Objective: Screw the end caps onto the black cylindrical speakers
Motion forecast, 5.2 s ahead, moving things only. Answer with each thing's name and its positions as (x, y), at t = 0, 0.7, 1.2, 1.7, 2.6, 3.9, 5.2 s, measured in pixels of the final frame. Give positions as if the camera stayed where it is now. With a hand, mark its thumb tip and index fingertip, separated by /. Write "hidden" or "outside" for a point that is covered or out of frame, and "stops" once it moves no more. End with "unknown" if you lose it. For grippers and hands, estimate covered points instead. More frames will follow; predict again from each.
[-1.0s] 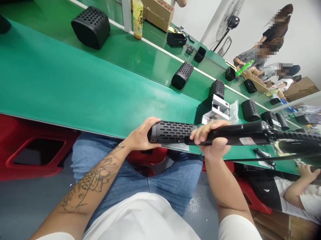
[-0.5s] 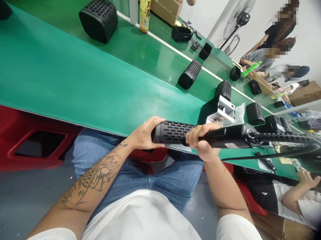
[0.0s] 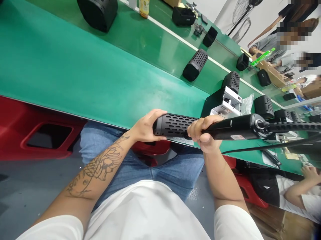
black electric screwdriver: (228, 128) (260, 111) (271, 139) (205, 123) (286, 119) (258, 134) (262, 112)
black perforated cylindrical speaker: (177, 126) (180, 125) (180, 126) (174, 125) (174, 122) (182, 124) (183, 124)
left hand: (166, 138)/(168, 112) (164, 136)/(167, 111) (164, 137)/(168, 112) (167, 139)/(170, 113) (172, 158)/(165, 143) (176, 134)/(182, 111) (177, 134)/(182, 114)
right hand: (204, 139)/(204, 131) (261, 101)/(252, 107) (280, 155)/(238, 122) (184, 141)/(181, 123) (278, 114)/(251, 107) (247, 134)/(238, 128) (260, 102)/(252, 109)

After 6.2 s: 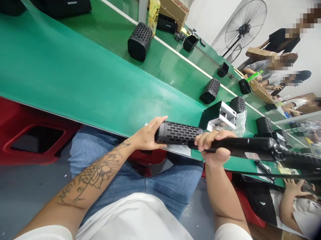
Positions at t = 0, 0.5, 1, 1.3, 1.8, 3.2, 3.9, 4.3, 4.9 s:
black electric screwdriver: (238, 146) (230, 134) (226, 138) (226, 138) (259, 123) (199, 133) (266, 122) (249, 128) (264, 146)
black perforated cylindrical speaker: (179, 134) (178, 133) (178, 134) (178, 135) (188, 134) (168, 134) (182, 111) (196, 63) (198, 77)
black perforated cylindrical speaker: (140, 41) (140, 41) (140, 41) (140, 41) (140, 41) (140, 41) (140, 41) (140, 41) (171, 50)
left hand: (165, 145)/(166, 117) (164, 146)/(168, 119) (165, 149)/(168, 119) (165, 148)/(168, 118) (163, 143)/(168, 118) (166, 148)/(170, 119) (158, 124)/(155, 101) (185, 84)/(175, 69) (160, 63)/(142, 51)
right hand: (223, 151)/(215, 140) (212, 138)/(210, 133) (202, 148)/(203, 141) (203, 149)/(203, 141) (253, 114)/(250, 118) (173, 148)/(177, 136) (254, 113)/(250, 115) (240, 122)/(240, 125) (253, 141)/(253, 137)

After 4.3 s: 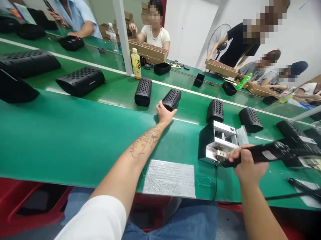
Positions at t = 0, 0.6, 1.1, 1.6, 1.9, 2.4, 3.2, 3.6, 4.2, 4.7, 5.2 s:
black electric screwdriver: (253, 154) (278, 191) outside (268, 226) (264, 220) (253, 217) (258, 155) (279, 226) (226, 228) (213, 218) (246, 185)
black perforated cylindrical speaker: (172, 100) (183, 116) stops
black perforated cylindrical speaker: (143, 91) (142, 96) (173, 180) (173, 178) (173, 178) (173, 179) (174, 176) stops
left hand: (175, 111)/(161, 101) (144, 102)/(128, 97) (155, 191)/(156, 164) (156, 190)/(158, 164) (156, 193)/(157, 164) (156, 194)/(158, 164) (159, 191)/(158, 164) (161, 193)/(159, 163) (162, 195)/(160, 165) (161, 195)/(160, 166) (160, 192)/(156, 165)
right hand: (239, 149)/(242, 150) (260, 185)/(260, 174) outside/(282, 224) (257, 238)/(240, 202) (243, 221)/(238, 206) (231, 228)/(228, 206) (246, 145)/(244, 148) outside/(250, 194) (202, 235)/(202, 207) (188, 231)/(193, 211) (239, 185)/(226, 171)

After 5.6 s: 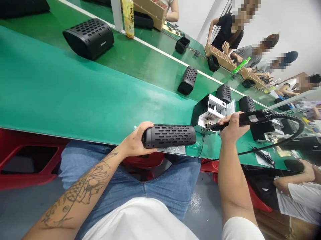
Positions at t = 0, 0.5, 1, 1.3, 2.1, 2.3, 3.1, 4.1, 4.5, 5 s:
black electric screwdriver: (240, 120) (210, 154) (171, 134) (171, 139) (175, 146) (177, 145) (249, 116) (246, 151) (234, 148) (230, 148)
left hand: (155, 149)/(154, 126) (157, 150)/(155, 127) (158, 151)/(156, 128) (159, 151)/(156, 128) (159, 152)/(157, 129) (159, 152)/(158, 128) (175, 181)/(184, 170) (170, 147)/(176, 127) stops
right hand: (236, 111)/(232, 117) (190, 170)/(182, 147) (144, 149)/(158, 137) (142, 156)/(156, 145) (141, 158)/(162, 146) (143, 157)/(163, 144) (253, 107)/(242, 110) (243, 159)/(227, 143) (220, 153)/(216, 145) (209, 154)/(210, 148)

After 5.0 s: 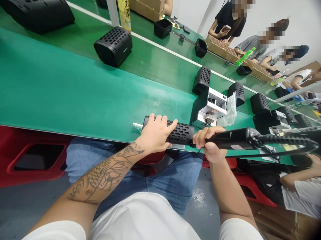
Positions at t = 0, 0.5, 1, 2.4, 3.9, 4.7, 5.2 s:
black electric screwdriver: (227, 139) (239, 109) (236, 133) (242, 106) (169, 127) (241, 110) (254, 113)
black perforated cylindrical speaker: (170, 131) (169, 128) (163, 131) (166, 129) (148, 132) (176, 59) (180, 68)
black perforated cylindrical speaker: (113, 46) (113, 46) (113, 46) (113, 46) (113, 46) (113, 46) (139, 54)
left hand: (170, 143)/(174, 122) (167, 140)/(172, 121) (155, 141)/(152, 116) (157, 141)/(155, 116) (160, 143)/(157, 116) (174, 81)/(162, 65) (148, 56)/(127, 49)
right hand: (205, 147)/(207, 141) (232, 99)/(231, 106) (228, 138)/(215, 124) (236, 96)/(234, 103) (139, 147)/(154, 131) (233, 103)/(232, 107) (255, 111)/(242, 110)

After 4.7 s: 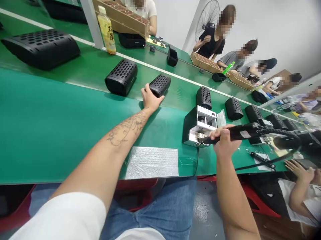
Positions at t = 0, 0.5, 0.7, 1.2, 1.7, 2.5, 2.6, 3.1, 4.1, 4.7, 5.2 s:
black electric screwdriver: (233, 134) (247, 143) (261, 159) (306, 229) (232, 191) (220, 188) (237, 174) (235, 138) (196, 186) (191, 188) (232, 135)
black perforated cylindrical speaker: (160, 86) (164, 95) stops
black perforated cylindrical speaker: (121, 77) (125, 74) (123, 70) (153, 159) (154, 162) (153, 164) (154, 163) (158, 161) (155, 162) (154, 163) (160, 160)
left hand: (163, 99)/(149, 84) (133, 78)/(111, 72) (130, 81)/(108, 67) (130, 174)/(142, 150) (131, 177)/(146, 155) (133, 177)/(143, 150) (134, 176)/(140, 148) (141, 175)/(140, 146) (144, 179)/(142, 146) (144, 179)/(141, 146) (146, 177)/(141, 148)
right hand: (224, 128)/(224, 129) (248, 143)/(234, 136) (258, 158)/(240, 144) outside/(269, 194) (239, 213)/(214, 174) (208, 204)/(202, 183) (231, 177)/(216, 161) (231, 131)/(226, 134) (169, 202)/(177, 175) (162, 211)/(171, 183) (225, 125)/(223, 130)

